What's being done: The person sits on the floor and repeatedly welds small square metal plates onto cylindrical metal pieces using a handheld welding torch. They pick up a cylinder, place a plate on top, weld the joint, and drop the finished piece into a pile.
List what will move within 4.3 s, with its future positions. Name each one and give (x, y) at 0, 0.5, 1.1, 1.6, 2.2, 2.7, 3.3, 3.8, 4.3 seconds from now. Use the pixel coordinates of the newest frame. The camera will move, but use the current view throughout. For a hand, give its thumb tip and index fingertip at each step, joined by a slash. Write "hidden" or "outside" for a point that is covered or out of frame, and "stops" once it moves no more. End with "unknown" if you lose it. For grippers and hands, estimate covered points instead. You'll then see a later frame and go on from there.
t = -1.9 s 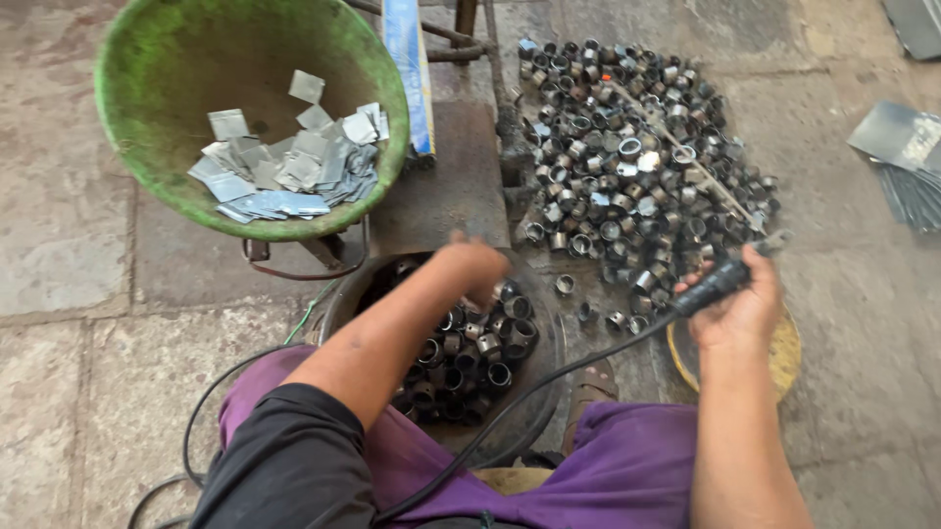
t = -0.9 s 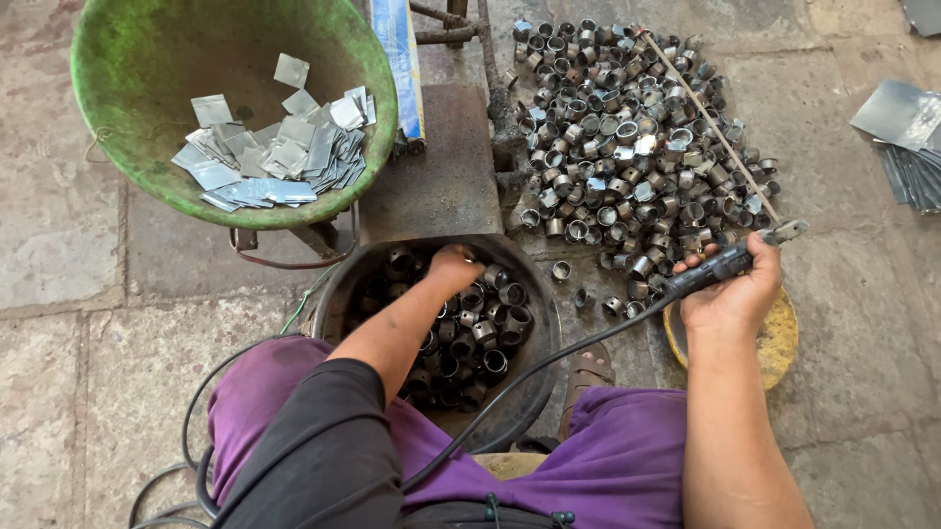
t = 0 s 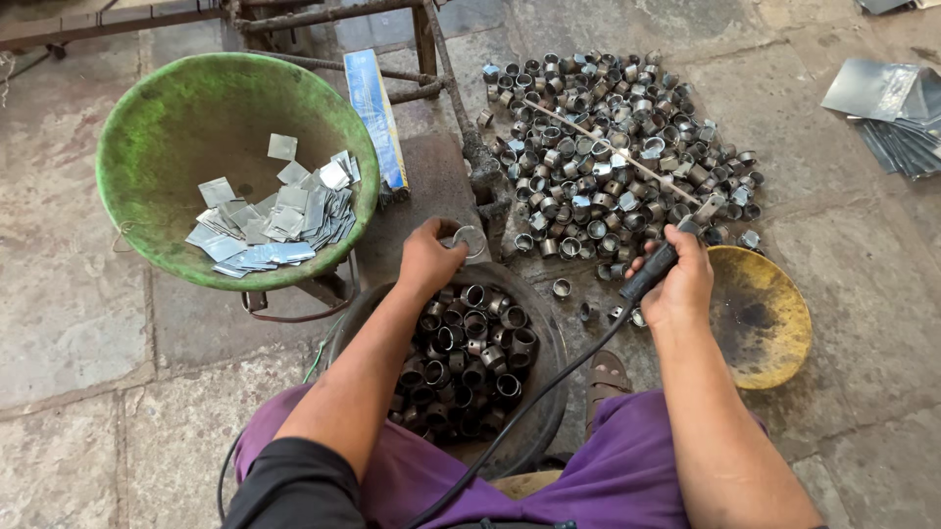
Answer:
black welding electrode holder with rod: (666, 256) (650, 265) (640, 252) (658, 256) (651, 257) (653, 253) (622, 283) (592, 309) (579, 317)
short steel cylinder: (468, 242) (447, 252) stops
small square metal plate: hidden hidden hidden hidden (371, 212) (450, 235) stops
left hand: (464, 244)/(455, 224) (442, 235)/(427, 221) (304, 248)/(322, 204) (300, 251)/(320, 222) (372, 222)/(369, 200) (447, 251)/(435, 213) (445, 262)/(428, 219) (443, 256)/(430, 222) (443, 256)/(436, 246)
right hand: (673, 231)/(672, 233) (649, 239)/(657, 235) (617, 253)/(634, 239) (641, 248)/(659, 236) (639, 246)/(652, 234) (631, 258)/(649, 233) (580, 315)/(622, 259) (553, 347)/(594, 278) (543, 353)/(580, 284)

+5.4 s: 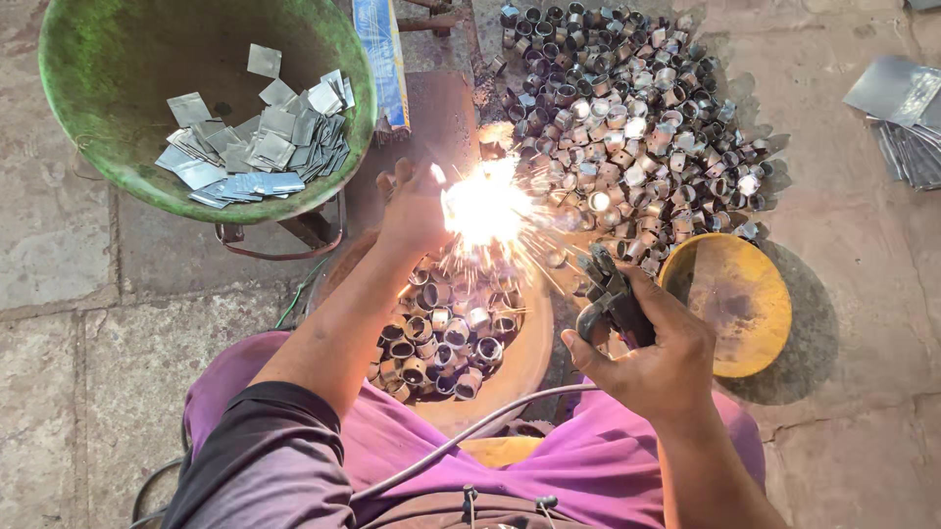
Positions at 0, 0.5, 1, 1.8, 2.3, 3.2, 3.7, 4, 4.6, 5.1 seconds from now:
black welding electrode holder with rod: (612, 298) (608, 297) (578, 298) (586, 292) (648, 288) (723, 258) (747, 255) (779, 258) (757, 250) (730, 250)
short steel cylinder: hidden hidden hidden hidden hidden hidden hidden hidden (536, 253) (489, 196)
left hand: (455, 222)/(445, 189) (445, 176)/(437, 153) (418, 148)/(411, 131) (413, 146)/(404, 121) (468, 202)/(465, 143) (475, 215)/(499, 155) (477, 308)/(506, 270) (533, 272)/(527, 250) (533, 269)/(530, 244) (478, 197)/(474, 180)
right hand: (574, 330)/(612, 262) (565, 327)/(614, 259) (540, 329)/(579, 265) (545, 324)/(580, 264) (597, 303)/(659, 243) (745, 229)/(732, 235) (784, 226)/(764, 227) (828, 236)/(800, 239) (797, 227)/(771, 235) (755, 222)/(738, 233)

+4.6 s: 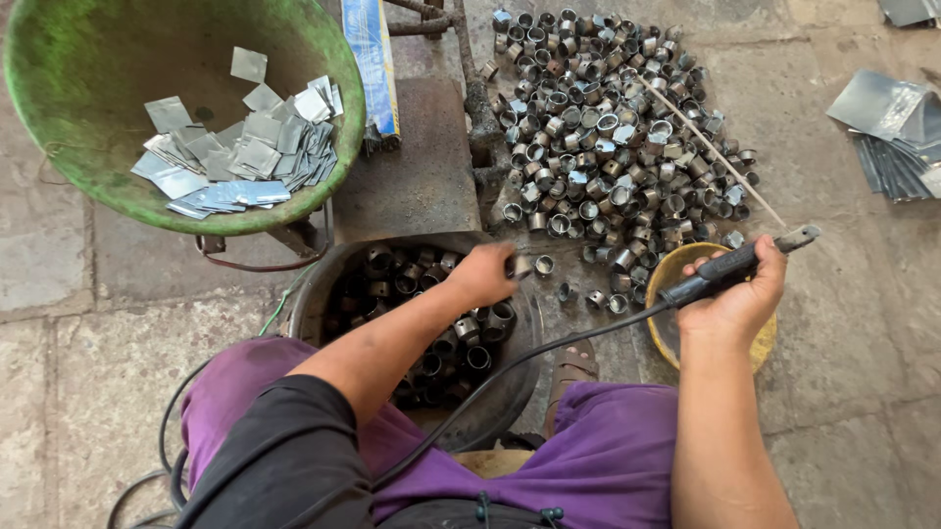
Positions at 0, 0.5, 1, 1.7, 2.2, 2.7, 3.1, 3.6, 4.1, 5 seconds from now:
black welding electrode holder with rod: (734, 264) (707, 264) (692, 272) (683, 271) (676, 269) (676, 273) (678, 275) (683, 280) (682, 281) (620, 315)
short steel cylinder: (519, 266) (472, 211) (476, 206) (462, 211) stops
small square metal plate: hidden hidden hidden hidden hidden hidden (326, 146) (471, 205) (460, 203) (461, 201)
left hand: (517, 282)/(514, 257) (461, 211)/(456, 195) (466, 205)/(466, 198) (452, 222)/(453, 205) (292, 189)/(320, 143) (290, 174)/(311, 138) (341, 150)/(336, 125) (471, 222)/(474, 168) (451, 225)/(444, 154) (450, 221)/(447, 207)
right hand: (771, 242)/(747, 249) (731, 237)/(715, 248) (712, 240)/(708, 244) (706, 243)/(700, 241) (691, 243)/(695, 243) (691, 246)/(697, 242) (692, 248)/(695, 247) (696, 256)/(699, 249) (676, 260)/(694, 248) (579, 332)/(618, 283)

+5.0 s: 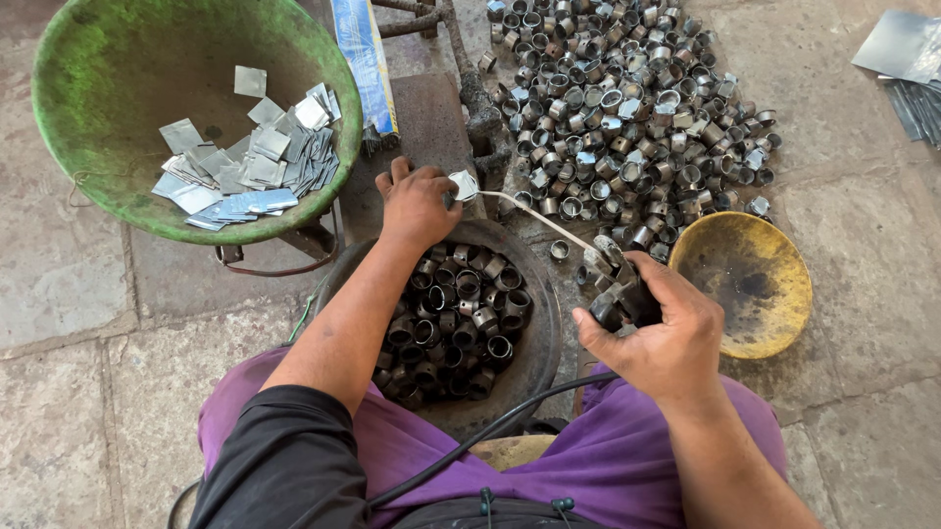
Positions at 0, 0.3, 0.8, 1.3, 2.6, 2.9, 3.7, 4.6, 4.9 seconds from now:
black welding electrode holder with rod: (620, 287) (616, 286) (611, 286) (609, 285) (580, 289) (576, 286) (689, 254) (755, 238) (760, 236)
left hand: (455, 207)/(452, 193) (456, 210)/(451, 196) (455, 209)/(451, 195) (449, 204)/(441, 188) (419, 157)/(417, 132) (420, 157)/(419, 132) (441, 176)/(443, 125) (456, 208)/(481, 151) (458, 205)/(464, 136)
right hand: (579, 307)/(617, 254) (575, 306)/(613, 253) (572, 307)/(608, 253) (570, 307)/(613, 251) (543, 308)/(580, 256) (541, 307)/(576, 254) (669, 247)/(692, 219) (808, 198)/(761, 209) (814, 195)/(767, 204)

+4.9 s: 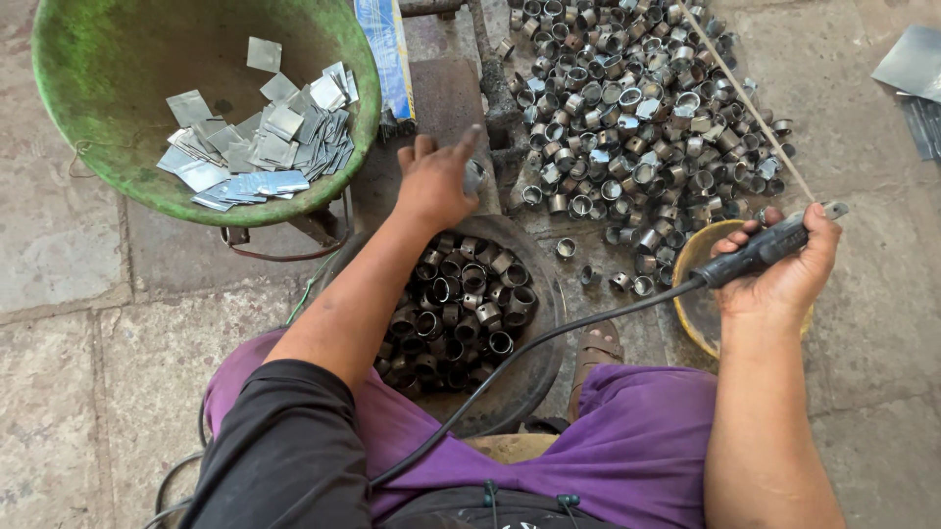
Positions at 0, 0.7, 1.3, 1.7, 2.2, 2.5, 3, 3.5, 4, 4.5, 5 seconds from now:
black welding electrode holder with rod: (766, 247) (764, 246) (776, 247) (769, 245) (760, 247) (759, 246) (754, 247) (753, 249) (750, 248) (739, 250) (737, 249)
short steel cylinder: hidden hidden hidden (441, 234) (510, 203) (494, 194) (444, 162) (463, 169) (483, 175) (453, 162) (460, 166)
left hand: (465, 198)/(476, 128) (474, 198)/(478, 140) (432, 281)/(430, 263) (432, 249)/(431, 237) (512, 227)/(500, 185) (494, 215)/(503, 167) (444, 179)/(435, 152) (473, 184)/(462, 151) (480, 200)/(477, 179) (471, 184)/(457, 160) (466, 180)/(456, 145)
right hand: (823, 209)/(775, 215) (819, 208)/(774, 216) (836, 218)/(796, 226) (827, 214)/(787, 221) (814, 212)/(779, 222) (807, 211)/(775, 220) (800, 210)/(770, 220) (801, 212)/(770, 220) (796, 212)/(769, 220) (785, 212)/(758, 220) (780, 209)/(757, 217)

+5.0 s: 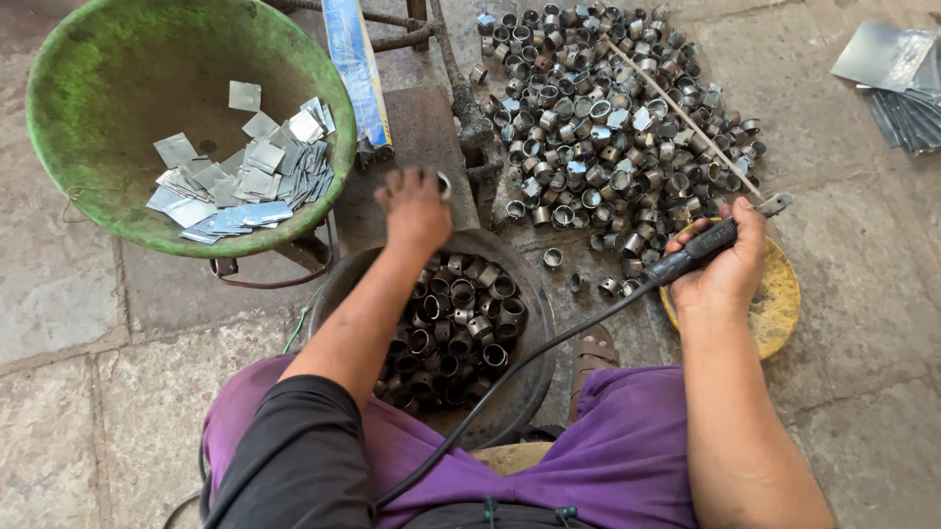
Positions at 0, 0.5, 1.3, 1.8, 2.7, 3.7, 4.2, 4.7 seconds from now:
black welding electrode holder with rod: (710, 242) (707, 241) (700, 244) (697, 241) (638, 240) (666, 231) (618, 252) (604, 266)
short steel cylinder: (438, 185) (450, 214) (467, 225) (453, 208) (437, 215) stops
left hand: (447, 198)/(434, 166) (459, 238)/(443, 208) (464, 241)/(448, 218) (459, 226)/(455, 180) (460, 225)/(441, 184) (276, 174)/(255, 150) (435, 228)/(425, 194) (437, 229)/(421, 188)
right hand: (745, 201)/(726, 210) (741, 200)/(720, 210) (729, 204)/(713, 215) (727, 202)/(711, 213) (611, 219)/(627, 217) (641, 217)/(666, 208) (576, 257)/(615, 231) (556, 282)/(606, 229)

